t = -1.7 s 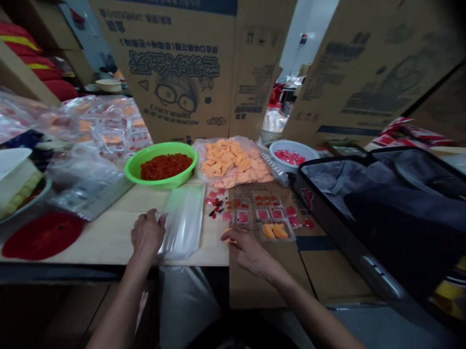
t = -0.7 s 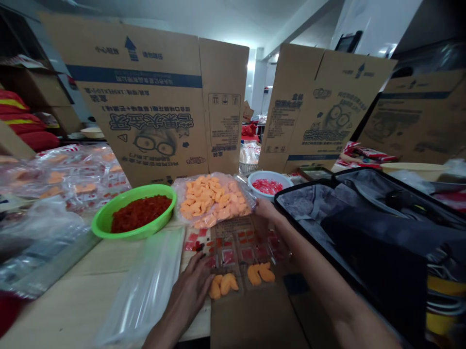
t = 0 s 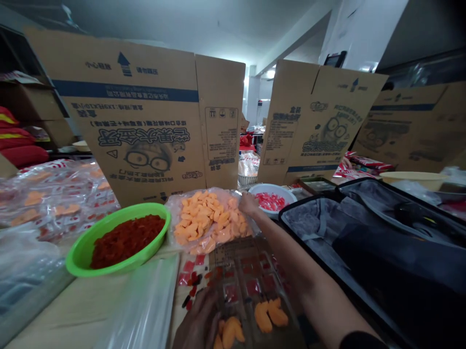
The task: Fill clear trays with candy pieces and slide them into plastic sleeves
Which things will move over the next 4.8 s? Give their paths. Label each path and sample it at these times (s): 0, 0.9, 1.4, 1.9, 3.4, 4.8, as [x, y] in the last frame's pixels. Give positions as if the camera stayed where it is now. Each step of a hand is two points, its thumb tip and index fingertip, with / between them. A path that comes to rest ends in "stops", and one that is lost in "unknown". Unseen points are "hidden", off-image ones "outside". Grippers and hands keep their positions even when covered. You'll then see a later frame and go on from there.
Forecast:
stack of clear plastic lids: [241, 198] [223, 264] [244, 306] [263, 324] [259, 291] [271, 321]
left hand: [214, 315]/[222, 296] [224, 285]/[222, 272] [245, 327]/[250, 302] [263, 333]/[262, 321] [235, 314]/[214, 286] [278, 323]/[268, 310]
right hand: [243, 204]/[243, 197] [256, 284]/[260, 252] outside/[251, 283] outside/[250, 288] [260, 321]/[261, 258] [274, 344]/[252, 316]

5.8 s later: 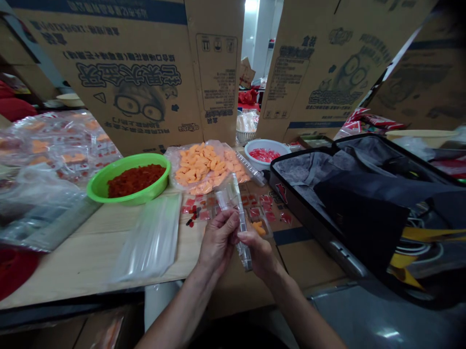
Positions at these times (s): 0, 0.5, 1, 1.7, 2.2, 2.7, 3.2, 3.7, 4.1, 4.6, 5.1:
clear tray filled with candy: [210, 210] [210, 210] [210, 210] [210, 210] [210, 210] [210, 210] [211, 241] [217, 238] [225, 236] stops
stack of clear plastic lids: [240, 221] [268, 207] [291, 196] [269, 149] hidden hidden hidden hidden hidden hidden hidden
clear plastic lid: hidden hidden [215, 215] [215, 215] [215, 215] [218, 221] [225, 232] stops
clear plastic lid: [227, 206] [238, 206] [249, 205] [249, 211] [249, 214] [253, 219] [263, 217] stops
clear plastic sleeve: hidden hidden hidden hidden hidden hidden hidden [161, 236] [160, 238] [156, 241] [152, 237]
left hand: [241, 215]/[239, 215] [243, 212]/[240, 213] [241, 210]/[232, 193] [251, 239]/[253, 225] [254, 243]/[259, 230] [228, 243]/[223, 216] [222, 267]/[219, 237] [167, 241]/[164, 243] [157, 249]/[154, 253] [134, 261]/[142, 249] [151, 244]/[149, 245]

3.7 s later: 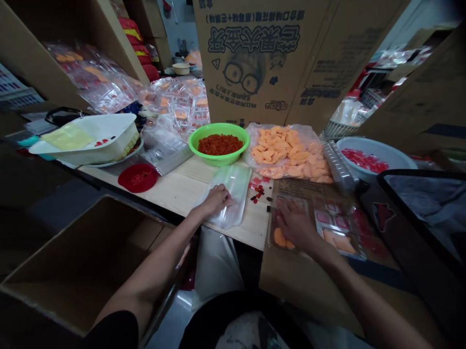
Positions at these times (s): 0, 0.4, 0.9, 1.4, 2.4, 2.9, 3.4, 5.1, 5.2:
clear tray filled with candy: [288, 222] [290, 223] [290, 223] [290, 223] [290, 223] [291, 221] [289, 222] [315, 255] [301, 239]
clear plastic lid: [288, 220] [290, 221] [290, 221] [290, 221] [290, 221] [291, 220] [289, 221] [315, 253] [301, 237]
clear plastic sleeve: [229, 195] [227, 196] [226, 197] [227, 193] [244, 183] [264, 185] [268, 188] [293, 188] [299, 183]
left hand: [233, 202]/[229, 201] [224, 204]/[220, 206] [209, 205]/[215, 199] [227, 198]/[224, 198] [229, 195]/[239, 199] [269, 223]/[278, 208] [265, 223]/[278, 211] [269, 215]/[315, 214] [272, 222]/[314, 216]
right hand: [279, 217]/[274, 203] [243, 210]/[236, 199] [238, 202]/[235, 198] [233, 204]/[233, 196] [269, 206]/[263, 194] [308, 216]/[313, 203] unknown

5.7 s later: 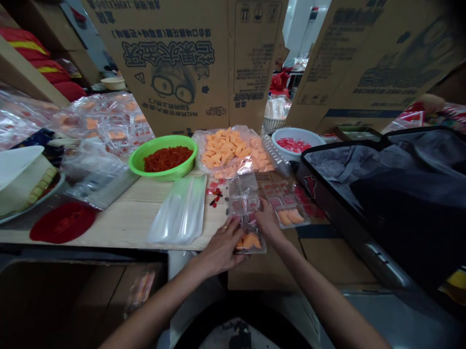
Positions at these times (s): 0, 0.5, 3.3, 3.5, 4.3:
clear tray filled with candy: [247, 221] [243, 211] [133, 212] stops
clear tray filled with candy: [286, 207] [286, 207] hidden [273, 208] [240, 231]
clear plastic lid: [247, 219] [243, 209] [133, 211] stops
clear plastic lid: [286, 206] [286, 206] hidden [273, 207] [241, 229]
clear plastic sleeve: [244, 197] [242, 196] [132, 215] stops
left hand: [243, 259]/[248, 232] [240, 244]/[235, 229] [181, 231]/[178, 224] [185, 220]/[183, 224] [167, 225]/[172, 210]
right hand: [255, 212]/[255, 201] [236, 222]/[232, 217] unknown

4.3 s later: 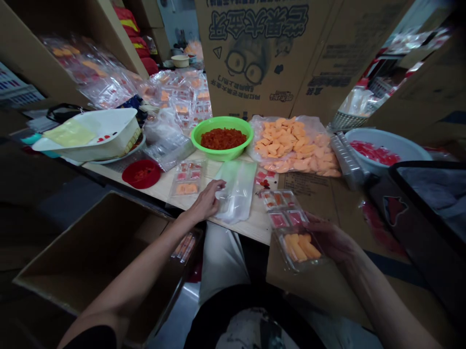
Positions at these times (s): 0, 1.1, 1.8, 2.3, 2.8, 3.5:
clear tray filled with candy: [291, 228] [374, 285] [380, 285] [362, 255] [326, 228] [318, 207]
clear plastic lid: [291, 226] [375, 283] [380, 283] [362, 253] [327, 226] [318, 205]
clear plastic sleeve: [234, 190] [340, 172] [331, 202] [326, 205] [319, 205] [313, 198]
left hand: [217, 198]/[226, 186] [324, 179]/[321, 180] [308, 216]/[331, 206] [293, 214]/[338, 215] [303, 255]/[317, 232] [301, 232]/[304, 216]
right hand: [302, 227]/[293, 215] [380, 282]/[354, 252] [374, 276]/[356, 263] [359, 253]/[352, 244] [323, 228]/[321, 225] [307, 219]/[299, 213]

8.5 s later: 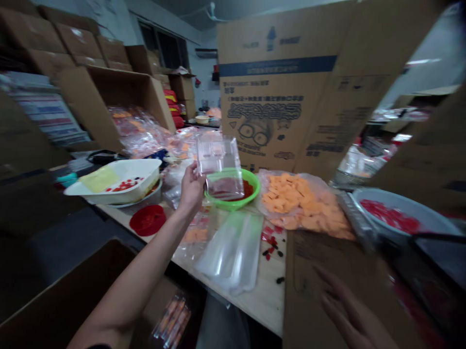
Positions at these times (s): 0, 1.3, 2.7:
stack of empty clear trays: [221, 168] [394, 333] hidden
left hand: [207, 174]/[201, 163] [391, 320]/[375, 306] [382, 299]/[364, 274]
right hand: [317, 290]/[308, 267] [408, 346]/[371, 286] unknown

